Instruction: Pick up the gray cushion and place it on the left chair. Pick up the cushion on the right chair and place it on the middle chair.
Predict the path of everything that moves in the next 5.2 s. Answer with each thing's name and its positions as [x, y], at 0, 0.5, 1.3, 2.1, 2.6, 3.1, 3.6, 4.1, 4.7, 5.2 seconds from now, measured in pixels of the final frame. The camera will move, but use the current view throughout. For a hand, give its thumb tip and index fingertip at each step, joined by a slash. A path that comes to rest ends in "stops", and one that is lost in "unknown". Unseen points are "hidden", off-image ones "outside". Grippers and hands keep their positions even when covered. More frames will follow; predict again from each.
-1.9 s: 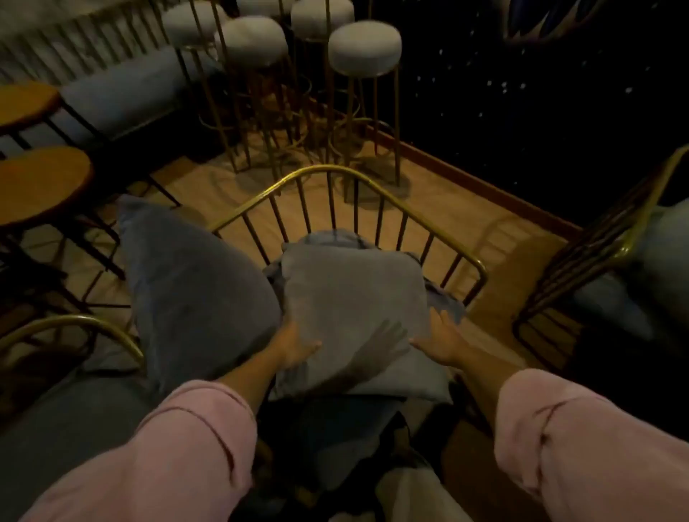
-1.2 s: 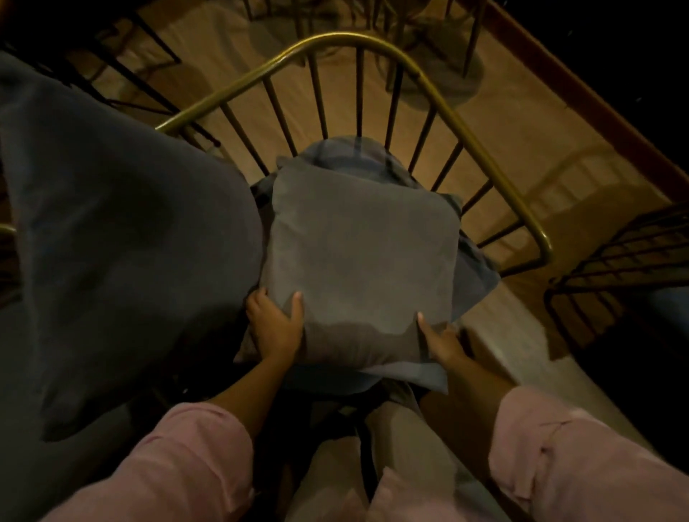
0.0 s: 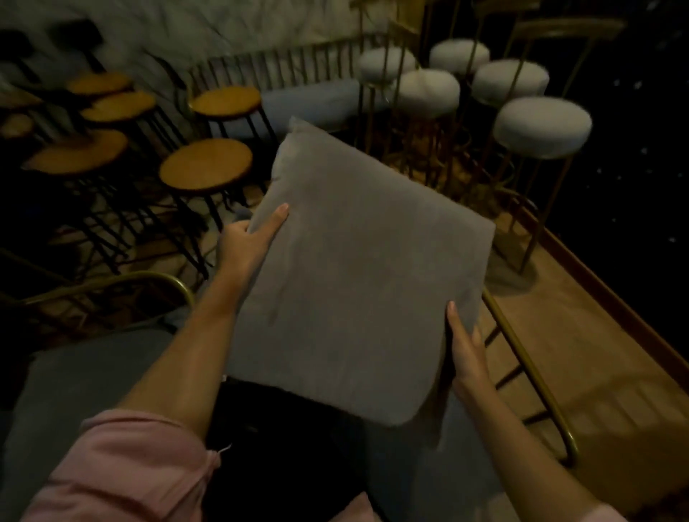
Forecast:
gray square cushion: [361, 280] [62, 276] [88, 402] [74, 395] stops
blue-gray square cushion: [246, 312] [246, 312] [246, 312] [246, 313] [257, 321] [255, 324] [270, 328] [363, 383] [377, 409] [374, 414]
left hand: [295, 210]/[285, 242] outside outside [179, 316]/[155, 300] [248, 306]/[207, 280] [232, 309]/[204, 283] [224, 305]/[202, 287] [301, 378]/[292, 385] [325, 422]/[315, 414] [324, 431]/[309, 420]
right hand: [448, 305]/[455, 306] [111, 242]/[167, 203] [82, 402]/[128, 355] [237, 321]/[264, 310] [306, 359]/[316, 362] [321, 329]/[310, 349] [343, 320]/[329, 331] [422, 336]/[430, 349] [423, 369]/[443, 377] [416, 381]/[434, 380]

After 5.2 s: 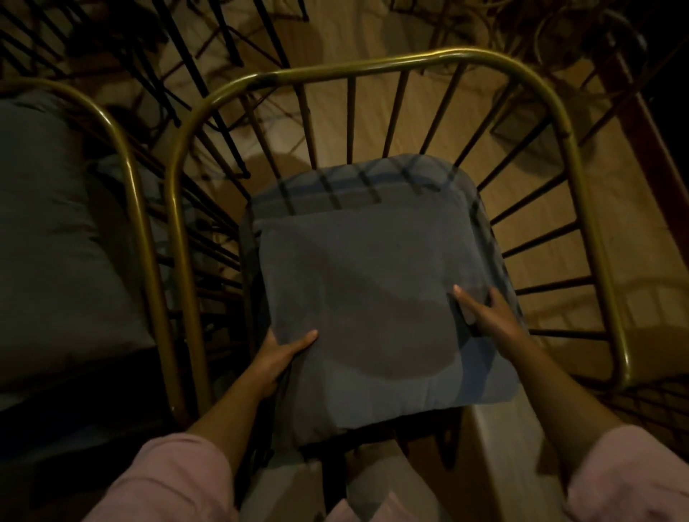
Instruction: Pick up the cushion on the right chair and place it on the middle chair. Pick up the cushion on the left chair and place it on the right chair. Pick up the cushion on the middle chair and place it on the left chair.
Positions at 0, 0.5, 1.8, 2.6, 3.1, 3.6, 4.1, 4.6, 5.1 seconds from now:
gray square cushion: [48, 248] [48, 248] [90, 223] [360, 72] [345, 135] [367, 137] stops
blue-gray square cushion: [382, 314] [375, 294] stops
gray square cushion: hidden hidden hidden [27, 279] [27, 279] [27, 279] [27, 279] [18, 280] outside
left hand: [318, 334]/[300, 314] [248, 292]/[218, 259] outside outside/[181, 10] [251, 120]/[214, 125] [127, 224]/[106, 220] outside outside outside
right hand: [450, 288]/[468, 284] [395, 281]/[422, 285] outside/[70, 150] outside [440, 75]/[464, 90] [361, 181]/[365, 198] [90, 235]/[96, 250] [73, 242]/[132, 234] [62, 236]/[133, 243]

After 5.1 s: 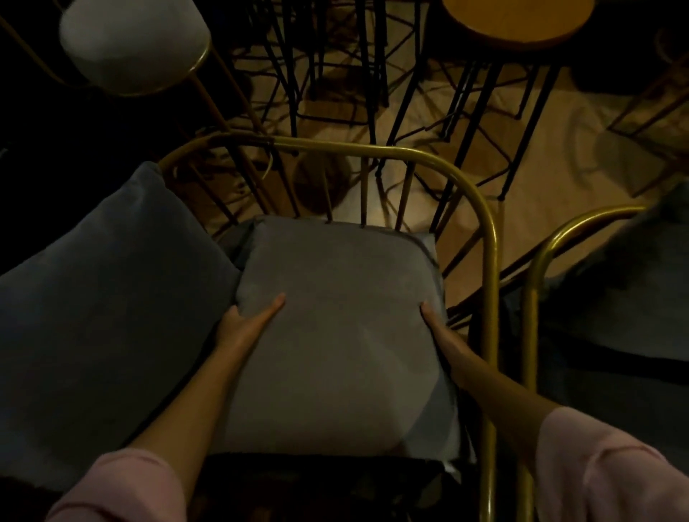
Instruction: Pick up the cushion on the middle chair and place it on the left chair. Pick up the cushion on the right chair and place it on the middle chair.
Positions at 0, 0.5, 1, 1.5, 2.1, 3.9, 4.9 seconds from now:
gray square cushion: [339, 336] [332, 351] outside outside outside stops
blue-gray square cushion: [102, 328] [102, 328] [102, 328] [102, 328] [102, 328] [173, 340] [296, 375]
left hand: [284, 295]/[258, 304] [225, 296]/[200, 296] [643, 459]/[570, 414] outside/[642, 460] [640, 442]/[539, 381] [85, 267]/[68, 263] [209, 356]/[183, 349]
right hand: [414, 298]/[426, 310] [476, 360]/[458, 340] outside outside outside [256, 342]/[226, 366] [379, 366]/[388, 378]

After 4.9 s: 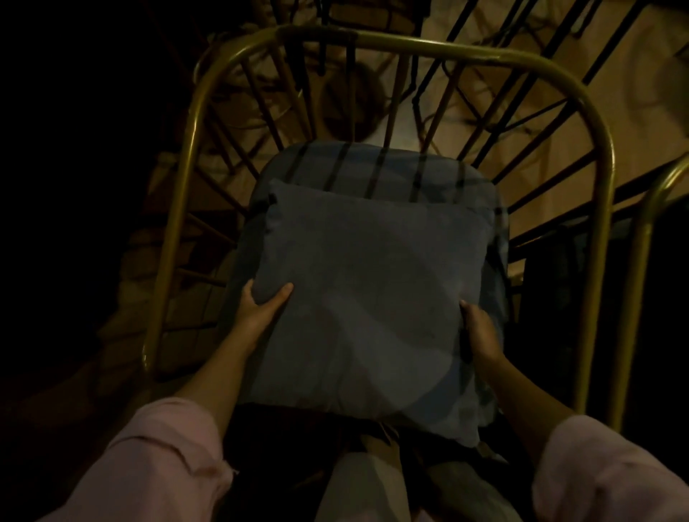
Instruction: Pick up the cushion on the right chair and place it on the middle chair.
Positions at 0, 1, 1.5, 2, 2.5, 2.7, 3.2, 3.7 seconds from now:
gray square cushion: outside outside outside outside [522, 90] [462, 37] [410, 97] [403, 97]
left hand: [293, 285]/[255, 278] outside outside outside outside outside [316, 1]/[271, 59] [316, 3]/[287, 43]
right hand: [460, 299]/[458, 311] outside outside outside outside outside [553, 45]/[547, 67] outside/[540, 60]

